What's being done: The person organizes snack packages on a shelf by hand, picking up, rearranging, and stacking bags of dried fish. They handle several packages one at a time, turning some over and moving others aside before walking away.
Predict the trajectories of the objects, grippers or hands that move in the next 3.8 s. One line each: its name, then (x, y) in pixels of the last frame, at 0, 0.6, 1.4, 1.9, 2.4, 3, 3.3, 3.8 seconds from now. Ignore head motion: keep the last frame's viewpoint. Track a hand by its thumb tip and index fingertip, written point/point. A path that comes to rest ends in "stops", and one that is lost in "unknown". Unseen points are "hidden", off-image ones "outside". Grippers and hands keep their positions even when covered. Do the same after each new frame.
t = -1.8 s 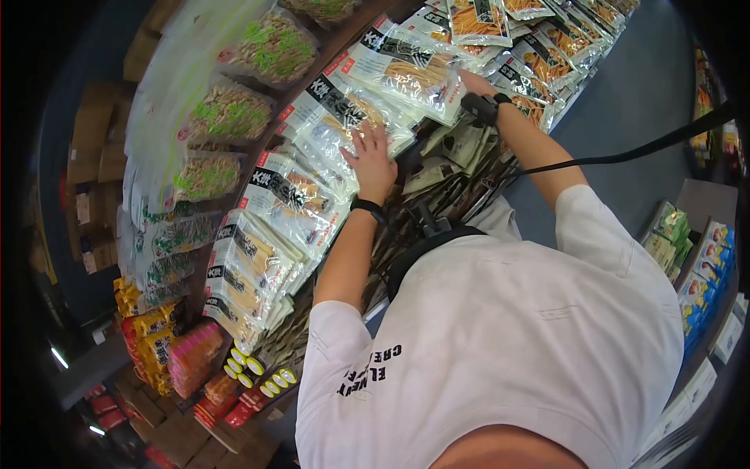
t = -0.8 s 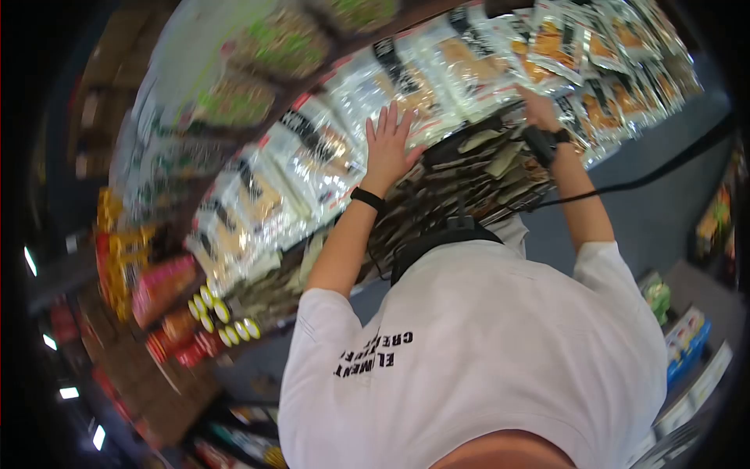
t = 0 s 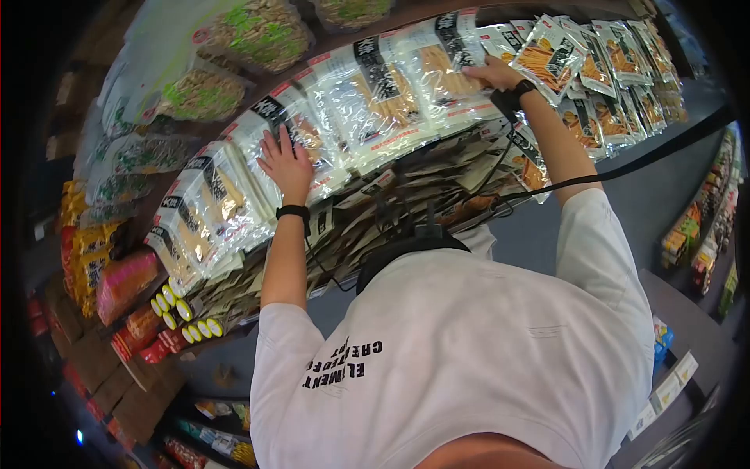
large clear-and-white dried fish bag: (445, 64) (434, 67) (427, 70) (428, 69) (421, 67) (440, 68) stops
left hand: (299, 145)/(282, 126) (299, 144)/(290, 127) (319, 142)/(302, 120) (352, 143)/(335, 116) (349, 146)/(334, 119) (295, 224)/(272, 206) (291, 272)/(270, 260) (307, 272)/(291, 258)
right hand: (464, 68)/(479, 69) (439, 61)/(463, 74) (439, 59)/(465, 62) (439, 54)/(459, 70) (430, 52)/(458, 55) (410, 114)/(407, 85) (409, 105)/(410, 77) (603, 182)/(595, 167)

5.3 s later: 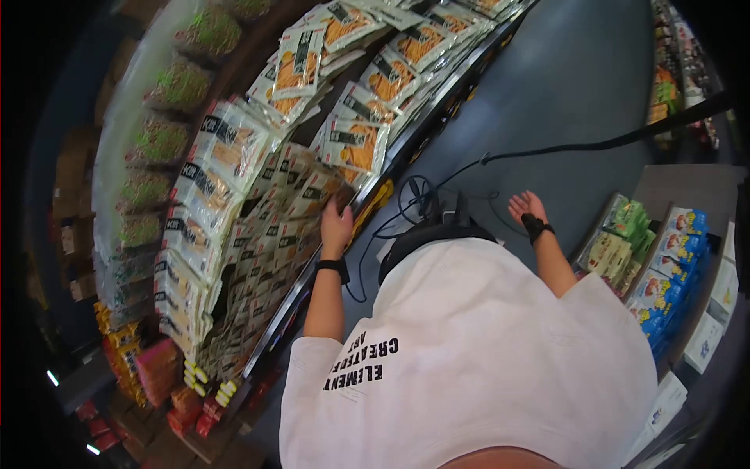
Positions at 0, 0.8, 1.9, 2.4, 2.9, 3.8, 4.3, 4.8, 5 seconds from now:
white-and-orange dried fish packet: (352, 144) (352, 140) (336, 137) (332, 144) (328, 144) (320, 142) stops
white-and-orange dried fish packet: (366, 109) (366, 109) (366, 109) (366, 109) (366, 109) (359, 108) (335, 124) (331, 125) (323, 129)
left hand: (349, 210)/(337, 199) (382, 169)/(359, 161) (367, 130)/(358, 125) (362, 140)/(354, 133) (358, 144)/(351, 140) (355, 119)/(346, 132) (329, 146)/(321, 151) (368, 135)/(342, 130) (362, 145)/(336, 140)
right hand: (529, 190)/(522, 194) (560, 141)/(558, 147) (552, 106)/(553, 113) (533, 112)/(534, 117) (522, 100)/(524, 103) (525, 102)/(528, 107) (526, 106)/(527, 108) (524, 96)/(525, 99) (531, 109)/(531, 113)

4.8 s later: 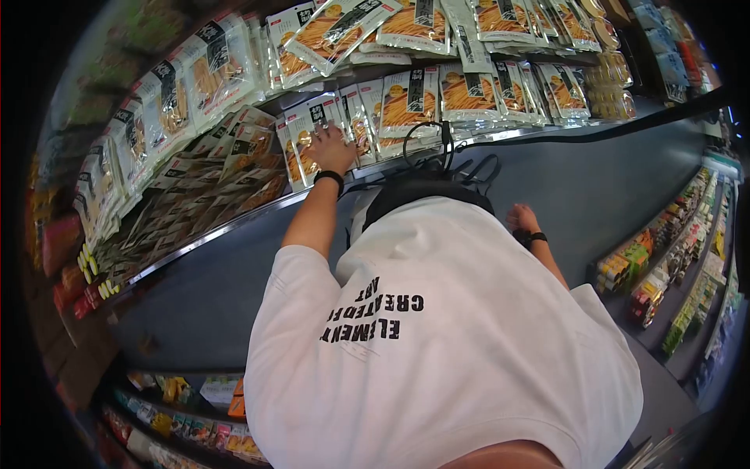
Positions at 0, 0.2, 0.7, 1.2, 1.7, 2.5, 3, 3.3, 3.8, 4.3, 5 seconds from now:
white-and-orange dried fish packet: (318, 135) (308, 135) (323, 125) (330, 124) stops
left hand: (350, 144)/(330, 123) (339, 149)/(318, 127) (353, 140)/(355, 132) (351, 146)/(352, 145) (330, 128)/(331, 127) (347, 169)/(349, 144) (363, 146)/(373, 138) (357, 143)/(364, 138) (355, 150)/(358, 144) (365, 145)/(375, 137) (360, 141)/(366, 140)
right hand: (514, 204)/(513, 208) (511, 217)/(508, 219) (514, 220)/(512, 221) (503, 226)/(505, 222) (497, 213)/(495, 217) (501, 218)/(500, 219) (511, 221)/(508, 223) (507, 229)/(504, 231) (503, 223)/(499, 227) (503, 241)/(503, 240) (507, 228)/(504, 228)

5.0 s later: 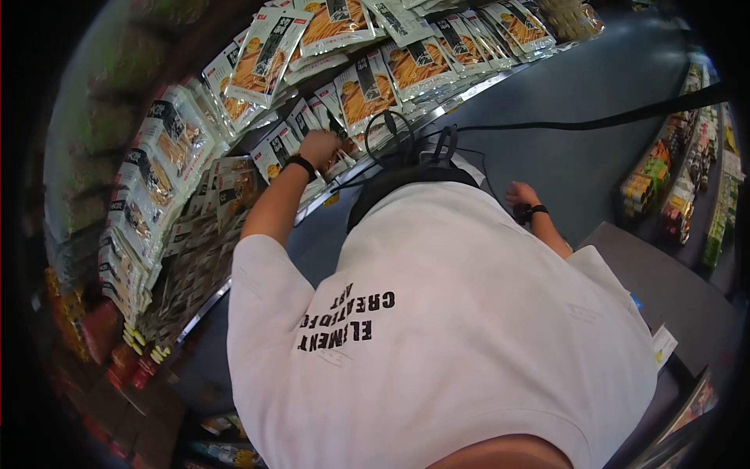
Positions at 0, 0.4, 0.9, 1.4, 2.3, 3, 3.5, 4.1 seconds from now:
stack of white-and-orange dried fish packets: (319, 129) (322, 125) (323, 127) (313, 134) (386, 180) (404, 337) (369, 366) (376, 252)
left hand: (330, 150)/(335, 146) (343, 142)/(342, 138) (336, 143)/(339, 140) (315, 151)/(321, 139) (388, 214)/(389, 195) (390, 409)/(368, 386) (368, 382)/(362, 364) (400, 272)/(386, 249)
right hand: (509, 182)/(507, 184) (517, 185)/(516, 184) (514, 165)/(513, 166) (511, 176)/(510, 178) (514, 107)/(483, 116) (441, 330)/(400, 315) (392, 371)/(367, 351) (391, 260)/(396, 212)

